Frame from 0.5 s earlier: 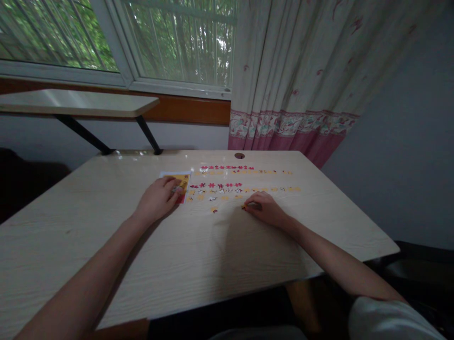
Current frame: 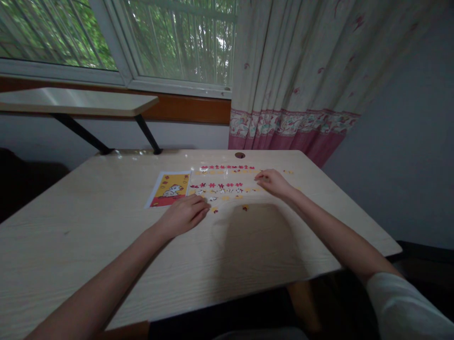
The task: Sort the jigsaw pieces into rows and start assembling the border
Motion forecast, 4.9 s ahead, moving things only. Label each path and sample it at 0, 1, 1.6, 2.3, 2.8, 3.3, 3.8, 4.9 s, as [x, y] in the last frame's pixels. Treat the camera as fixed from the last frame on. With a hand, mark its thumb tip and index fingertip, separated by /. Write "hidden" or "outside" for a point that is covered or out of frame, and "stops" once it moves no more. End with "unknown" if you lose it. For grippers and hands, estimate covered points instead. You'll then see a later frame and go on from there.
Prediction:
plain yellow edge jigsaw piece: [255, 171] [256, 172] [227, 215] [225, 211] stops
left hand: [208, 211]/[209, 210] [208, 211]/[210, 210] [223, 219]/[225, 220] unknown
right hand: [259, 182]/[256, 181] [258, 173]/[257, 173] [231, 214]/[233, 215] [232, 212]/[231, 211] [233, 211]/[234, 212] [232, 210]/[234, 210] [232, 212]/[232, 211] [245, 204]/[244, 204]

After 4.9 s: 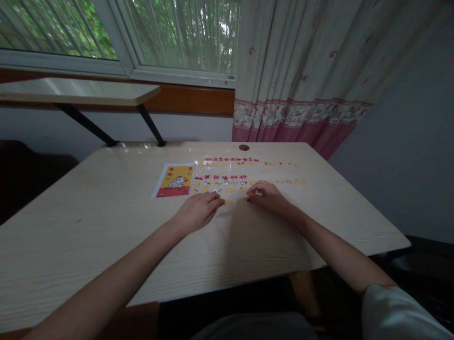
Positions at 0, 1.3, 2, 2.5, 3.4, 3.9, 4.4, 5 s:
right hand: [249, 196]/[248, 196] [251, 202]/[251, 199] [251, 202]/[251, 199] [251, 202]/[251, 198] [204, 166]/[200, 162] [203, 168]/[199, 166] [200, 169]/[203, 159] [206, 165]/[204, 165]

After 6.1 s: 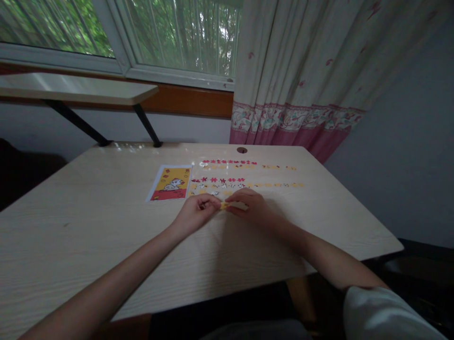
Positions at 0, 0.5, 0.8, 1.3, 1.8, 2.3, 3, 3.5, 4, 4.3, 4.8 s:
plain yellow edge jigsaw piece: [223, 205] [233, 204] stops
left hand: [221, 205]/[220, 209] [219, 210]/[224, 206] [220, 214]/[226, 208] [220, 216]/[225, 210] [219, 215]/[226, 210] [214, 211]/[222, 207] stops
right hand: [227, 210]/[227, 205] [237, 205]/[238, 202] [237, 208]/[238, 204] [235, 206]/[234, 205] [236, 206]/[233, 206] [251, 205]/[249, 203] [250, 207]/[249, 204] [250, 206]/[249, 204] [250, 206]/[249, 204] [250, 203]/[249, 200] [232, 172]/[227, 173]

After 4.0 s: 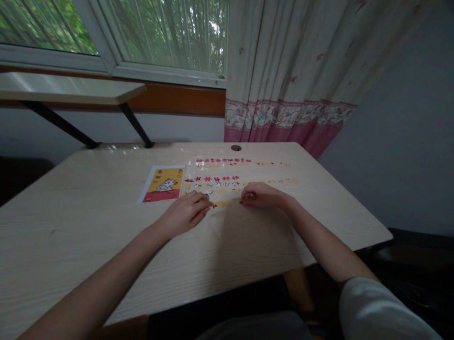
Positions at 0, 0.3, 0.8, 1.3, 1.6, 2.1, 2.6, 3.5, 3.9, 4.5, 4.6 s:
plain yellow edge jigsaw piece: [218, 165] [218, 165] [218, 165] [217, 165] [218, 166] [239, 186] [236, 196] [235, 200] stops
left hand: [206, 210]/[214, 207] [206, 209]/[213, 207] [207, 209]/[214, 207] [208, 209]/[215, 208] [208, 210]/[214, 209] [210, 211]/[216, 210] [210, 211]/[216, 209] [210, 212]/[216, 209] [219, 212]/[226, 208] [223, 210]/[229, 207] [222, 210]/[229, 207]
right hand: [245, 204]/[244, 201] [245, 201]/[244, 198] [226, 170]/[222, 171] [219, 166]/[215, 167] [221, 166]/[219, 169] [240, 189]/[238, 187] [237, 197]/[236, 195] [238, 198]/[237, 197] [243, 204]/[243, 202] stops

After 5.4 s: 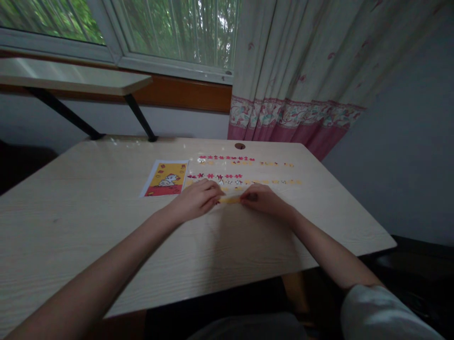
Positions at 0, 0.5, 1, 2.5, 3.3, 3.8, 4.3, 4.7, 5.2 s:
left hand: [216, 199]/[224, 197] [207, 201]/[212, 200] [208, 203]/[214, 204] [205, 202]/[215, 202] [208, 201]/[221, 200] stops
right hand: [244, 200]/[242, 200] [248, 197]/[246, 197] [247, 198]/[244, 200] [246, 201]/[244, 200] [246, 199]/[242, 199] [234, 207]/[226, 202] [246, 204]/[238, 200] [250, 202]/[243, 200] [250, 203]/[243, 202]

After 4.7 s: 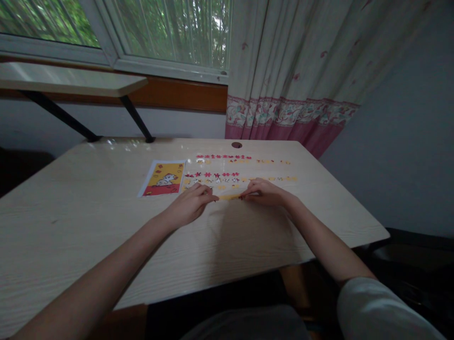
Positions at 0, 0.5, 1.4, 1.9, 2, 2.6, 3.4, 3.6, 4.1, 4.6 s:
yellow jigsaw piece with dark red spot: [281, 163] [281, 163] [281, 163] [281, 163] [281, 163] [282, 163] [282, 164] [282, 163] [253, 171] [221, 195]
left hand: [207, 200]/[219, 200] [205, 199]/[217, 199] [205, 199]/[213, 199] [204, 199]/[212, 199] [204, 199]/[212, 199] [204, 198]/[213, 197] [203, 197]/[213, 197] [204, 197]/[212, 197] [209, 194]/[217, 194] [218, 198]/[218, 202]
right hand: [247, 199]/[240, 198] [247, 200]/[240, 199] [287, 167]/[284, 165] [296, 167]/[293, 164] [293, 167]/[290, 163] [285, 165]/[283, 163] [283, 166]/[282, 163] [283, 166]/[282, 164] [257, 168]/[259, 168] [225, 197]/[228, 196]

